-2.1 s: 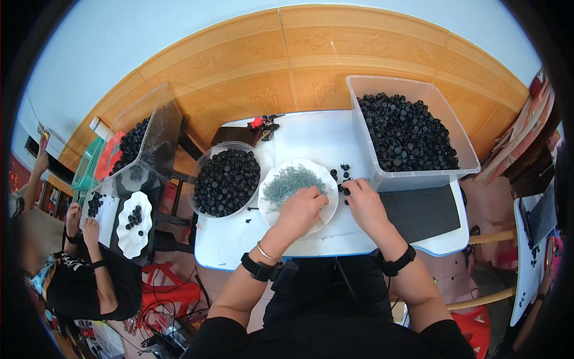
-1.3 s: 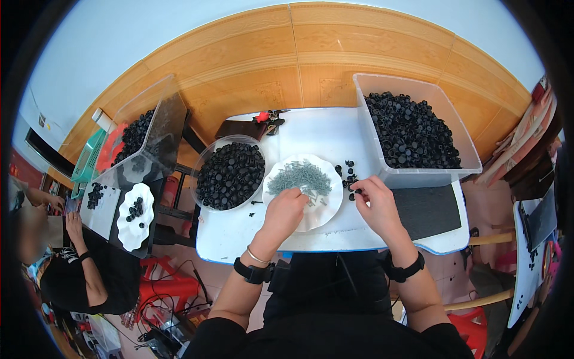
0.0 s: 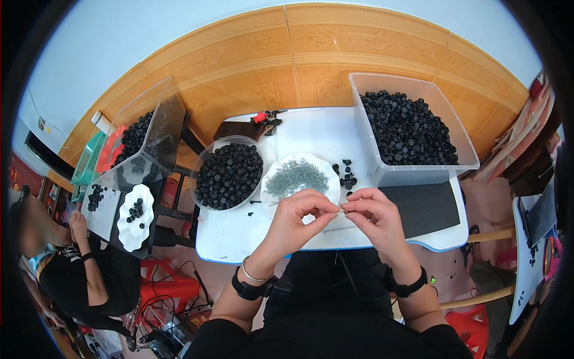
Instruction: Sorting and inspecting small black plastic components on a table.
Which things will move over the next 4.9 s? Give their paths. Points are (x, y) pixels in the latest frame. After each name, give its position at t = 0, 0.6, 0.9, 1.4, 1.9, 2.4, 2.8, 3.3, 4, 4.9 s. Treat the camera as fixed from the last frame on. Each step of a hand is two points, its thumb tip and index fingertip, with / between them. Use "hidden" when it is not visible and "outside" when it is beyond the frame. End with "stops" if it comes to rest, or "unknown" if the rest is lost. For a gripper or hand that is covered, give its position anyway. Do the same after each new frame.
small black plastic insert: hidden (345, 213) (344, 216) (346, 215) (361, 207) (389, 196) (385, 199) (361, 218) (346, 219) (342, 226)
round black plastic cap: (349, 194) (349, 194) (349, 194) (349, 194) (349, 194) (344, 200) (340, 206) (333, 213) (335, 213) (337, 222)
tiny metal spring: (341, 210) (340, 212) (336, 216) (342, 215) (355, 210) (383, 198) (380, 201) (355, 219) (341, 219) hidden
left hand: (329, 217)/(335, 211) (332, 216)/(338, 205) (335, 217)/(341, 208) (336, 219)/(336, 212) (342, 214)/(344, 201) (351, 200)/(351, 199) (350, 202)/(352, 199) (328, 215)/(332, 206) (324, 212)/(335, 199) (328, 223)/(337, 210)
right hand: (350, 216)/(345, 201) (348, 218)/(349, 189) (347, 220)/(348, 190) (349, 219)/(352, 191) (362, 212)/(362, 194) (386, 203)/(388, 189) (381, 206)/(383, 191) (361, 223)/(362, 212) (347, 223)/(349, 214) (343, 231)/(348, 223)

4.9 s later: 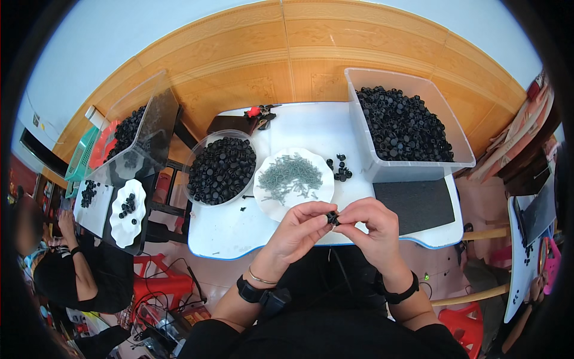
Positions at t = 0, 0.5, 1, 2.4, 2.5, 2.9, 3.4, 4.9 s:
small black plastic insert: (336, 222) (335, 224) (334, 228) (333, 233) (332, 234) (331, 231) hidden hidden
round black plastic cap: (331, 217) (332, 219) (333, 223) (332, 228) (332, 229) (331, 227) (326, 231) (324, 236)
left hand: (322, 219)/(331, 205) (322, 220)/(332, 209) (322, 222)/(331, 196) (323, 229)/(332, 194) (325, 229)/(333, 195) (321, 228)/(328, 193) (316, 227)/(333, 197) (318, 234)/(329, 201)
right hand: (337, 227)/(342, 218) (334, 228)/(340, 216) (331, 238)/(328, 213) (327, 238)/(327, 218) (327, 238)/(328, 219) (324, 238)/(324, 216) (322, 240)/(321, 218) (314, 246)/(325, 228)

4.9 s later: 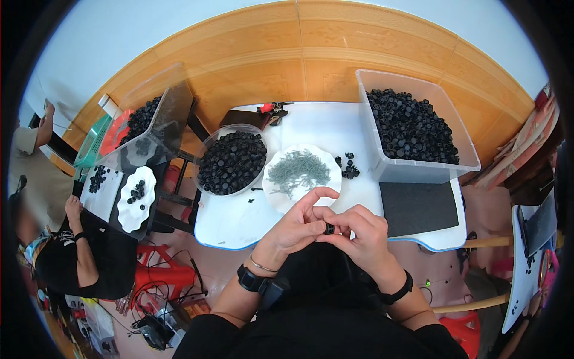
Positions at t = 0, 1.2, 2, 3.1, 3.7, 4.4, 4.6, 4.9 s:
left hand: (323, 225)/(335, 195) (305, 177)/(306, 167) (314, 186)/(316, 178) (302, 179)/(302, 176) (310, 186)/(309, 185) (301, 183)/(303, 185) (303, 183)/(306, 187) (304, 182)/(304, 190)
right hand: (318, 238)/(330, 221) (373, 227)/(374, 214) (344, 185)/(338, 171) (346, 204)/(347, 195) (321, 193)/(321, 186) (313, 187)/(311, 183) (316, 189)/(315, 185) (318, 188)/(315, 186)

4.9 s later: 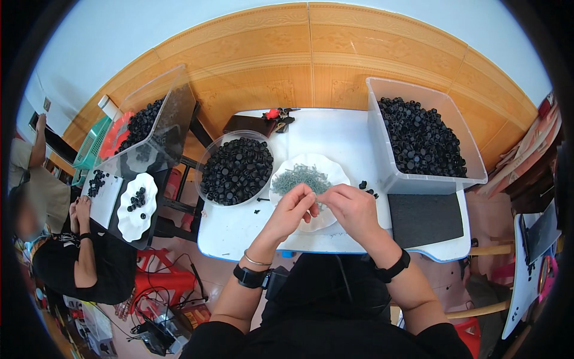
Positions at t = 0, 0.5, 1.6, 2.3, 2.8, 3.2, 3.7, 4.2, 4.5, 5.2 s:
tiny metal spring: (317, 198) (319, 199) (319, 201) (320, 203) (318, 201) (320, 203) (322, 202) (362, 204) (385, 204) (399, 208)
left hand: (313, 193)/(313, 202) (314, 195)/(315, 204) (314, 197)/(316, 203) (316, 206)/(313, 203) (313, 200)/(312, 213) (318, 205)/(315, 203) (318, 203)/(314, 208) (311, 204)/(304, 200) (351, 201)/(354, 194) (372, 202)/(371, 196)
right hand: (327, 201)/(325, 198) (327, 200)/(326, 197) (329, 203)/(328, 199) (325, 206)/(325, 204) (333, 207)/(328, 203) (328, 206)/(329, 202) (330, 205)/(329, 201) (368, 194)/(367, 196) (395, 198)/(389, 201) (406, 212)/(404, 205)

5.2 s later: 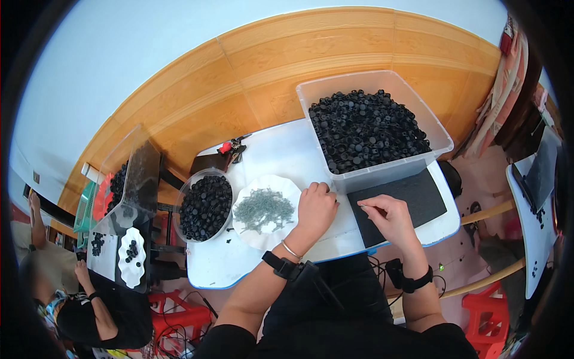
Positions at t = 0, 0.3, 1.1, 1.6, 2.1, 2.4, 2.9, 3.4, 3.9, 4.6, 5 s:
tiny metal spring: (359, 206) (361, 208) (309, 230) (307, 233) (308, 238) (318, 229) (334, 213) hidden hidden hidden hidden
small black plastic insert: hidden hidden (309, 228) (307, 231) (307, 233) (313, 239) (339, 212) (346, 209) (354, 202) (307, 246) (305, 249)
round black plastic cap: hidden hidden hidden hidden hidden hidden hidden hidden (329, 211) (298, 240) (298, 245)
left hand: (336, 205)/(333, 200) (332, 201)/(332, 197) (301, 228)/(308, 220) (302, 234)/(304, 225) (304, 236)/(301, 228) (306, 236)/(309, 232) (321, 217)/(321, 205) (324, 210)/(324, 209) (327, 216)/(327, 207) (290, 246)/(296, 228) (292, 253)/(300, 234)
right hand: (367, 208)/(363, 202) (366, 210)/(363, 205) (317, 231)/(314, 226) (315, 235)/(315, 232) (312, 240)/(316, 236) (311, 243)/(312, 233) (339, 216)/(335, 205) (345, 216)/(341, 202) (353, 208)/(347, 196) (310, 249)/(303, 235) (309, 251)/(308, 242)

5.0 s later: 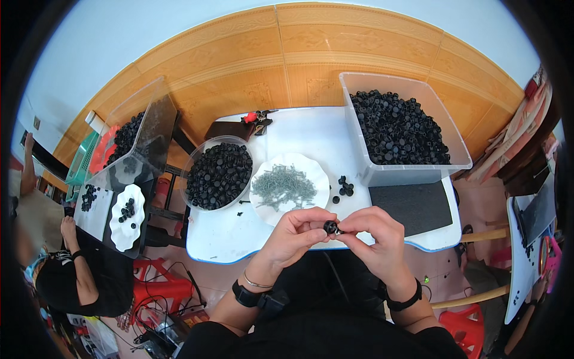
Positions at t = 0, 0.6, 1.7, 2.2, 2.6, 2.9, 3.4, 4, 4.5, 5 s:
small black plastic insert: (338, 232) (337, 234) (336, 237) (336, 236) (336, 232) (335, 233) (338, 225) (335, 229) (333, 238) (331, 242)
left hand: (323, 234)/(332, 216) (325, 235)/(334, 215) (329, 235)/(335, 194) (329, 236)/(338, 197) (328, 231)/(336, 196) (325, 230)/(330, 202) (325, 224)/(328, 211) (325, 228)/(328, 216) (322, 235)/(326, 218) (322, 238)/(326, 209)
right hand: (341, 234)/(344, 224) (341, 236)/(343, 227) (331, 246)/(332, 227) (329, 245)/(331, 227) (330, 243)/(335, 218) (333, 240)/(335, 220) (338, 230)/(345, 222) (334, 235)/(343, 227) (329, 246)/(333, 221) (327, 251)/(328, 228)

